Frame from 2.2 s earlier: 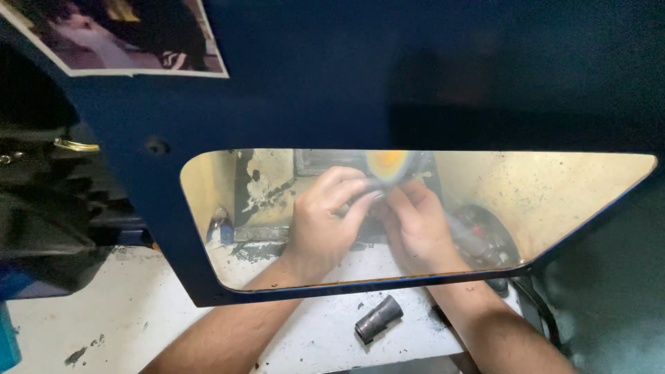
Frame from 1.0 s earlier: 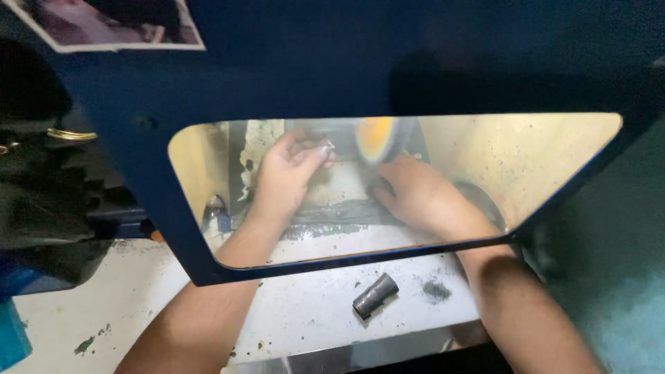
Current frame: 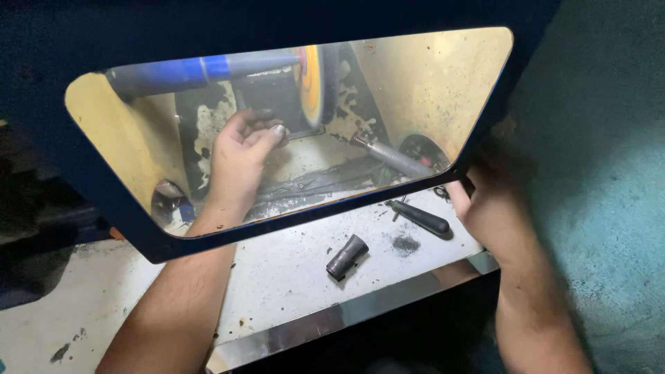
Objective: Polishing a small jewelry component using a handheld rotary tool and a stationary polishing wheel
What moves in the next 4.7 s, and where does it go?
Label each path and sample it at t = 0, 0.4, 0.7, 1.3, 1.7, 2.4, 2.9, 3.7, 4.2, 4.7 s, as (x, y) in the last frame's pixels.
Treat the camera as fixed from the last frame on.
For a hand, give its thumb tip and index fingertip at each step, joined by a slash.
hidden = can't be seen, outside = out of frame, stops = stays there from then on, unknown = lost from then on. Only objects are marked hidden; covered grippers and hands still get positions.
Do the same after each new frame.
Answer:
small metal jewelry piece: (283, 125) (286, 125) (283, 124) (284, 122) (284, 122) (315, 143) (315, 138) (316, 134) (330, 139) (321, 143)
green polishing compound lump: (387, 176) (387, 176) (322, 154) (308, 133) (326, 135) (305, 201) stops
left hand: (282, 130)/(271, 112) (287, 135)/(280, 120) (286, 129)/(280, 116) (284, 125)/(278, 114) (282, 122)/(278, 110) (312, 143)/(313, 132) (309, 141)/(308, 133) (307, 135)/(311, 129) (326, 151)/(322, 143) (316, 149)/(312, 141)
right hand: (442, 167)/(448, 159) (382, 187)/(386, 166) (322, 166)/(326, 141) (298, 146)/(309, 133) (318, 135)/(324, 126) (314, 156)/(323, 144) (307, 141)/(328, 136) (316, 142)/(334, 142) (321, 151)/(336, 146) (330, 147)/(330, 145)

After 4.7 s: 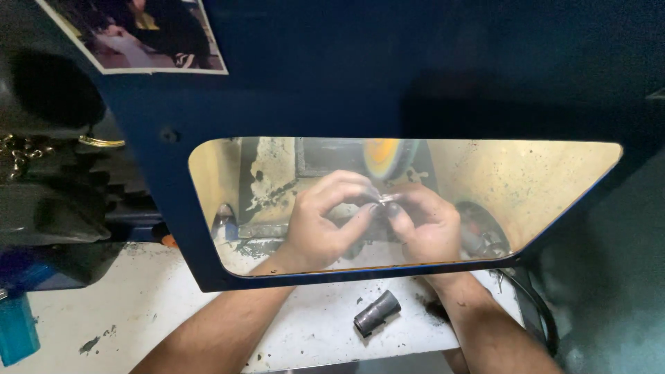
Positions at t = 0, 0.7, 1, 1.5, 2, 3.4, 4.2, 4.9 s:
small metal jewelry piece: (382, 199) (375, 187) (384, 215) (374, 198) (376, 184) stops
left hand: (379, 208)/(377, 200) (369, 190)/(370, 184) (380, 219)/(379, 217) (368, 195)/(374, 190) (379, 185)/(383, 179) (367, 188)/(368, 181) (370, 182)/(371, 174) (371, 189)/(371, 179)
right hand: (388, 203)/(388, 200) (373, 191)/(368, 188) (384, 214)/(383, 212) (382, 207)/(383, 200) (371, 192)/(381, 190) (372, 191)/(378, 186) (378, 186)/(381, 193) (386, 182)/(382, 188)

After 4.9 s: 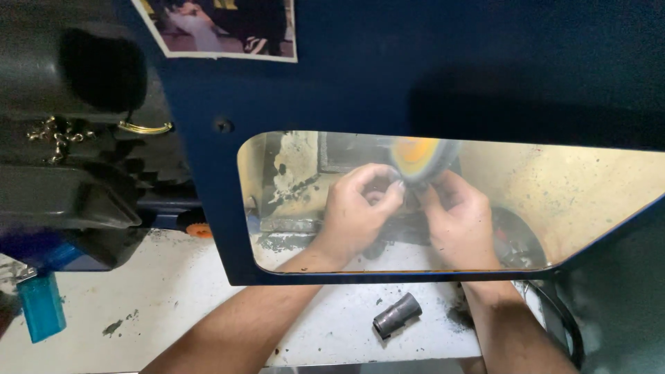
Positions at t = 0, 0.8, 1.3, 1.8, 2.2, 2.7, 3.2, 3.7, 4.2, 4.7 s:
small metal jewelry piece: (406, 184) (399, 179) (404, 209) (406, 207) (407, 192) (403, 182) (405, 188) (408, 217) (393, 197) (402, 189)
left hand: (402, 187)/(401, 177) (397, 177)/(400, 167) (401, 202)/(409, 194) (398, 205)/(406, 194) (402, 191)/(413, 189) (400, 176)/(405, 170) (404, 186)/(412, 176) (402, 211)/(411, 201) (396, 194)/(394, 180) (396, 189)/(392, 173)
right hand: (416, 182)/(412, 187) (400, 186)/(400, 184) (399, 224)/(406, 212) (401, 220)/(406, 210) (401, 203)/(408, 199) (393, 186)/(400, 187) (397, 198)/(407, 198) (405, 230)/(411, 221) (385, 205)/(399, 197) (410, 193)/(415, 192)

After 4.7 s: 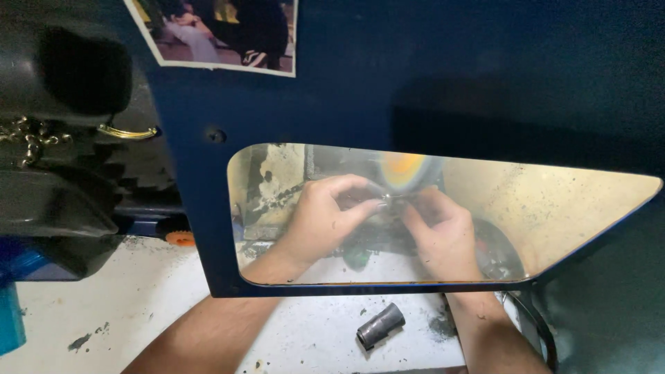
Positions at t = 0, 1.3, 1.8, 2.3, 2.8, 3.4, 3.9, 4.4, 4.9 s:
small metal jewelry piece: (390, 201) (395, 213) (392, 210) (396, 196) (393, 199) (391, 190) (390, 204) (397, 196) (395, 193)
left hand: (385, 201)/(381, 185) (387, 217)/(388, 205) (385, 215)/(386, 202) (396, 196)/(392, 192) (391, 197)/(389, 191) (387, 186)/(387, 183) (385, 204)/(386, 195) (391, 195)/(387, 195) (387, 191)/(387, 187)
right hand: (397, 204)/(402, 203) (397, 216)/(404, 209) (398, 215)/(403, 207) (401, 196)/(405, 197) (393, 204)/(399, 206) (382, 197)/(383, 199) (391, 214)/(396, 204) (399, 200)/(402, 197) (400, 200)/(401, 203)

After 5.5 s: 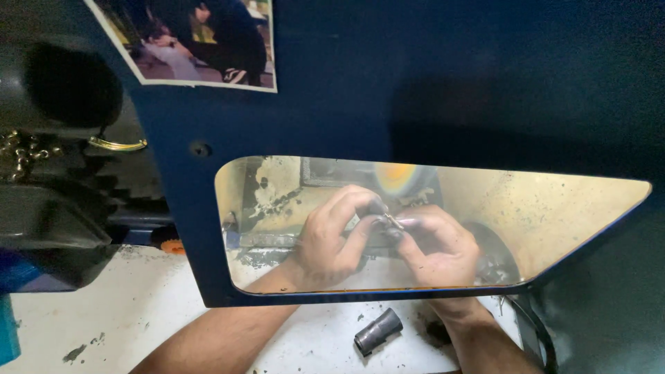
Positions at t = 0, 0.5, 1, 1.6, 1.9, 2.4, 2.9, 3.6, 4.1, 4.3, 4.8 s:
small metal jewelry piece: (392, 218) (390, 211) (382, 195) (385, 204) (384, 202) (378, 204) (384, 196) (387, 205) (396, 222) (394, 224) (390, 220)
left hand: (381, 214)/(385, 205) (385, 211)/(379, 206) (379, 191)/(377, 188) (382, 204)/(376, 196) (381, 200)/(375, 192) (371, 206)/(369, 194) (380, 196)/(376, 188) (386, 207)/(378, 195) (393, 234)/(385, 227) (393, 236)/(383, 230) (389, 230)/(381, 219)
right hand: (390, 230)/(396, 224) (384, 217)/(386, 211) (375, 202)/(384, 209) (377, 213)/(383, 210) (382, 208)/(386, 211) (382, 210)/(385, 212) (390, 196)/(386, 201) (390, 200)/(389, 212) (402, 219)/(394, 213) (403, 222)/(395, 214) (393, 220)/(392, 209)

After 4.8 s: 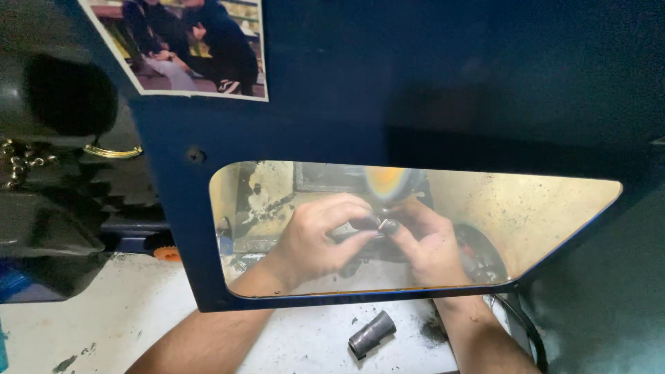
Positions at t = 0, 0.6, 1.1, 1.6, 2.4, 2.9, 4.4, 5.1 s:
left hand: (380, 232)/(373, 221) (381, 207)/(368, 202) (390, 236)/(382, 228) (376, 212)/(376, 201) (370, 219)/(374, 199) (371, 222)/(370, 196) (375, 230)/(381, 224) (373, 240)/(380, 221)
right hand: (385, 223)/(383, 212) (381, 206)/(392, 218) (393, 227)/(389, 222) (387, 225)/(405, 219) (382, 224)/(408, 235) (371, 228)/(387, 207) (385, 241)/(387, 234) (384, 237)/(388, 236)

